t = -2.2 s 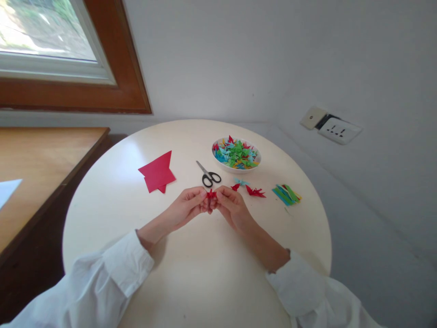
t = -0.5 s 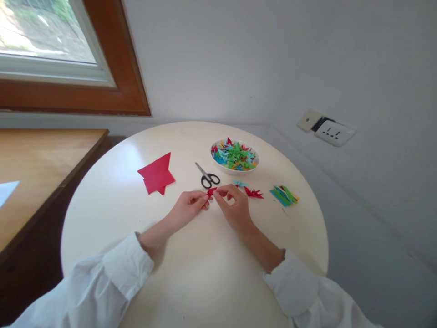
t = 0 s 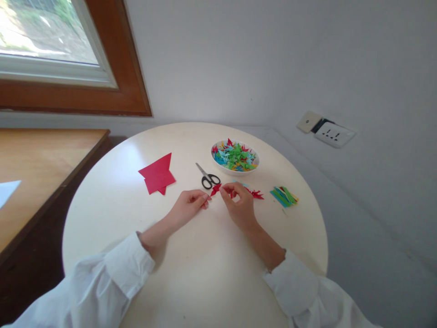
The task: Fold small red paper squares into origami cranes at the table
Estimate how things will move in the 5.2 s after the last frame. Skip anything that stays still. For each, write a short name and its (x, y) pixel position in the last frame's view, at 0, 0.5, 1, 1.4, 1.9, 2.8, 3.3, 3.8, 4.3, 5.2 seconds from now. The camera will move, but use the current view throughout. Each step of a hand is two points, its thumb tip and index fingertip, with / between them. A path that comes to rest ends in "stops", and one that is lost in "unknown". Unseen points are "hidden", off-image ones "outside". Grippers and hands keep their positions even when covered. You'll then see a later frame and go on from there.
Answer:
small red origami crane: (216, 189) (250, 179) (251, 181) stops
small red paper sheet: (156, 184) (156, 184) (156, 184) (156, 184) (156, 184) (159, 180) (178, 187) (205, 196) (208, 192) (208, 211)
left hand: (210, 196)/(210, 205) (208, 192)/(208, 198) (207, 191)/(207, 197) (199, 185)/(201, 187) (173, 176)/(174, 168) (167, 177)/(167, 181) (185, 176)/(183, 178) (201, 187)/(199, 188) (201, 189)/(199, 190) (197, 225)/(201, 224)
right hand: (223, 189)/(221, 191) (257, 175)/(256, 177) (257, 178)/(257, 180) (263, 174)/(262, 172) (270, 171)/(264, 171) (254, 175)/(249, 176) (225, 188)/(221, 189) (211, 195)/(212, 200) (216, 194)/(216, 190) (214, 222)/(211, 226)

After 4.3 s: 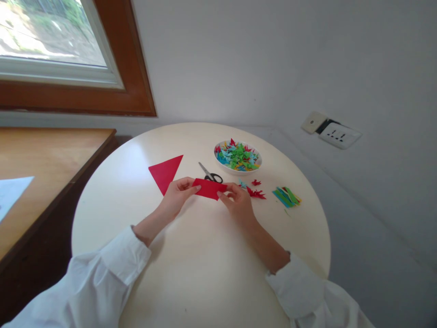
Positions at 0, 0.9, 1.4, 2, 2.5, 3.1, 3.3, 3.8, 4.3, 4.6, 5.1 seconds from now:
small red paper sheet: (210, 189) (211, 210) (210, 208) (209, 208) (209, 208) (209, 208) (210, 208) (209, 208) (214, 208) stops
left hand: (203, 187)/(201, 188) (199, 222)/(203, 222) (198, 228)/(210, 218) (196, 230)/(204, 219) (196, 230)/(202, 222) (201, 240)/(211, 224) (203, 246)/(211, 224) (207, 245)/(211, 222) (212, 244)/(215, 219) (212, 242)/(215, 219) (199, 241)/(202, 218)
right hand: (218, 192)/(218, 188) (215, 219)/(213, 223) (217, 211)/(216, 217) (217, 209)/(216, 214) (217, 209)/(216, 215) (217, 209)/(215, 214) (217, 210)/(217, 216) (218, 209)/(216, 211) (223, 213)/(220, 212) (233, 221)/(221, 214) (228, 233)/(214, 222)

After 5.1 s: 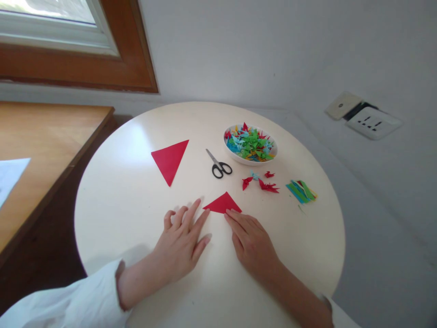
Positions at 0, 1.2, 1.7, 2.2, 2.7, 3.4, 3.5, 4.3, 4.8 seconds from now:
small red paper sheet: (223, 204) (225, 208) (226, 211) (218, 209) (213, 210) (212, 208) stops
left hand: (206, 235)/(209, 211) (215, 212)/(214, 213) (213, 208)/(214, 196) (204, 209)/(209, 192) (209, 220)/(208, 220) (206, 213)/(208, 219) (206, 213)/(208, 220) (208, 210)/(208, 216) (207, 210)/(204, 217)
right hand: (237, 229)/(223, 216) (229, 217)/(224, 213) (232, 206)/(228, 205) (235, 211)/(231, 205) (225, 220)/(220, 210) (225, 210)/(222, 214) (224, 209)/(223, 213) (222, 206)/(225, 210) (222, 206)/(224, 209)

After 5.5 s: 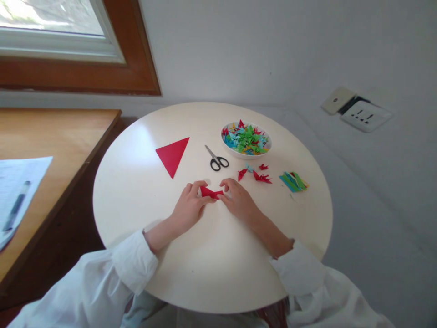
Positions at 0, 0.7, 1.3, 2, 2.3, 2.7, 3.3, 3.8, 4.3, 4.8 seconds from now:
small red paper sheet: (210, 193) (210, 195) (211, 194) (206, 196) (205, 204) (207, 199) (208, 201) (208, 210) (203, 217) (205, 213)
left hand: (205, 200)/(216, 200) (197, 205)/(214, 201) (193, 209)/(208, 202) (190, 207)/(205, 188) (197, 207)/(209, 197) (200, 200)/(205, 196) (209, 205)/(205, 205) (200, 208)/(204, 207) (196, 207)/(195, 216) (190, 204)/(188, 213)
right hand: (224, 194)/(221, 189) (226, 208)/(212, 201) (225, 208)/(213, 201) (216, 201)/(213, 202) (218, 203)/(212, 207) (221, 199)/(215, 200) (212, 196)/(208, 197) (212, 203)/(209, 209) (215, 211)/(213, 220) (217, 210)/(216, 199)

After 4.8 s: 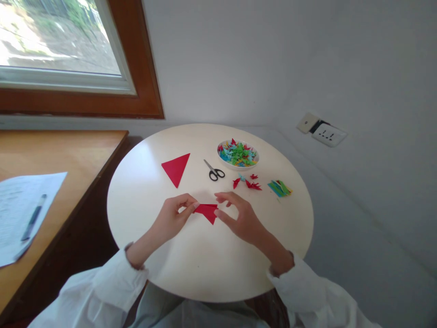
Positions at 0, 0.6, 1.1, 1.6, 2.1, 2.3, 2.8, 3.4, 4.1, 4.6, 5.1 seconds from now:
small red paper sheet: (209, 211) (210, 221) (216, 213) (206, 223) (206, 211) stops
left hand: (197, 204)/(196, 212) (201, 218)/(205, 224) (187, 218)/(190, 221) (209, 211)/(211, 213) (207, 212)/(207, 198) (205, 212)/(202, 195) (201, 210)/(198, 202) (197, 209)/(204, 205) (198, 209)/(204, 207) stops
right hand: (219, 208)/(217, 200) (214, 212)/(212, 219) (225, 205)/(224, 211) (215, 212)/(212, 219) (220, 203)/(215, 194) (221, 197)/(213, 200) (210, 201)/(210, 208) (210, 199)/(209, 203) (209, 200)/(210, 204) (208, 200)/(210, 206) (209, 203)/(211, 209)

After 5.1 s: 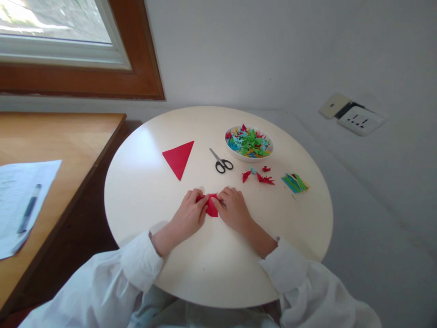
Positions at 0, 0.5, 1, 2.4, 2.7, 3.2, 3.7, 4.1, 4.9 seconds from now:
small red paper sheet: (210, 204) (210, 203) (211, 204) (204, 202) (202, 202) (204, 206) (209, 211) (210, 213) (201, 209)
red paper strip: hidden hidden (221, 196) (301, 175) (296, 175) (295, 182) stops
left hand: (204, 206)/(211, 205) (206, 207)/(210, 205) (207, 208)/(211, 201) (207, 208)/(208, 192) (202, 209)/(203, 190) (198, 205)/(201, 205) (198, 208)/(201, 211) (204, 217)/(207, 215) (195, 213)/(196, 218)
right hand: (214, 198)/(217, 205) (215, 204)/(219, 211) (218, 198)/(218, 199) (299, 177)/(300, 186) (294, 179)/(300, 184) (299, 170)/(300, 176) (214, 225)/(209, 208) (212, 228)/(206, 220) (208, 207)/(210, 213)

